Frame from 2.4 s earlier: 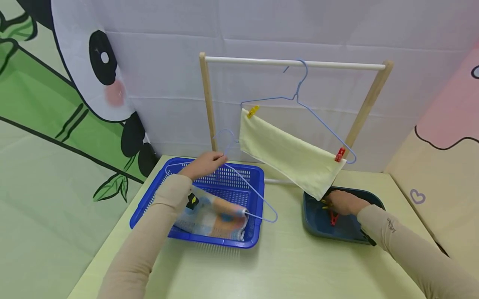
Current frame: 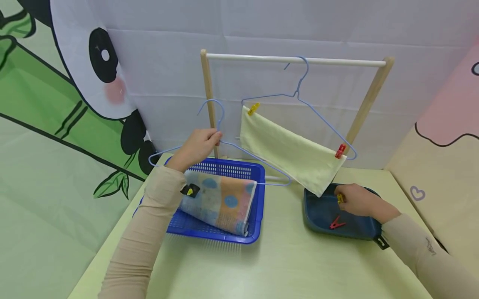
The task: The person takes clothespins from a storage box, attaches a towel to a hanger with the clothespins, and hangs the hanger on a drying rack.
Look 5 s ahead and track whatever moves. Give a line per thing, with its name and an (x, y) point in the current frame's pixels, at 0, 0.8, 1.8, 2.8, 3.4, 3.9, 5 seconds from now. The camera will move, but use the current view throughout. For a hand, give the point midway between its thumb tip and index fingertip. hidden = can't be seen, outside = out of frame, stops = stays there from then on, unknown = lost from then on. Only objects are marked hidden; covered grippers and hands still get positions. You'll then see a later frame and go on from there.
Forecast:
yellow clothespin: (340, 199) (338, 201) (324, 195) (313, 187) (304, 185) (298, 185) (281, 187)
right hand: (328, 200) (328, 201) (318, 194) (307, 187) (299, 184) (291, 185) (274, 187)

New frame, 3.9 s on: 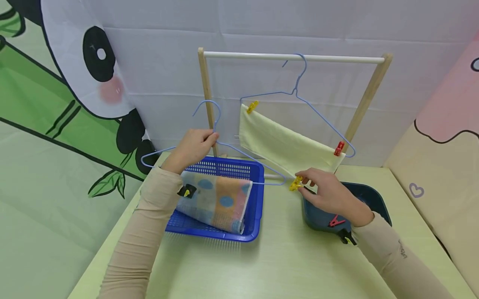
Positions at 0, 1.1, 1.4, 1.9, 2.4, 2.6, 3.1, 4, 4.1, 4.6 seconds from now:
yellow clothespin: (296, 184) (280, 185) (273, 182) (267, 181) (264, 181) (262, 180) (258, 179) (251, 179) stops
right hand: (290, 183) (273, 186) (268, 183) (262, 180) (258, 181) (256, 181) (253, 180) (247, 178) stops

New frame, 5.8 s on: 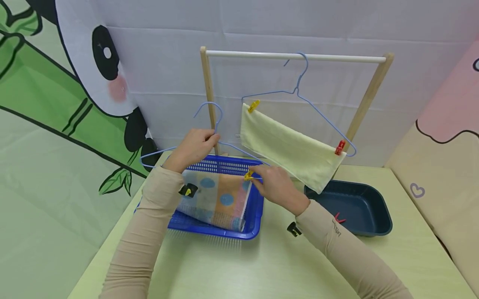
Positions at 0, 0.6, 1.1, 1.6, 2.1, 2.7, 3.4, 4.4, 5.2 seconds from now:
right hand: (243, 175) (243, 175) (244, 176) (244, 175) (248, 174) (267, 183) (294, 192) (316, 206) (329, 212)

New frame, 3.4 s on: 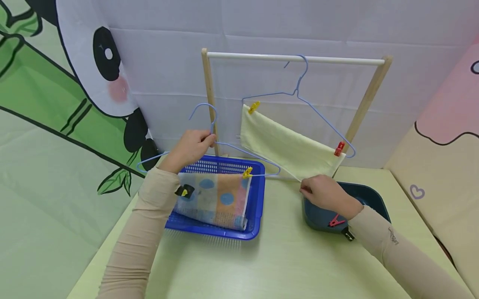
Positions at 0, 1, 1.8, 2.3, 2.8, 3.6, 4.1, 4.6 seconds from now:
right hand: (293, 193) (316, 207) (328, 213) (330, 219) (329, 220) (330, 218) (332, 216) (333, 215)

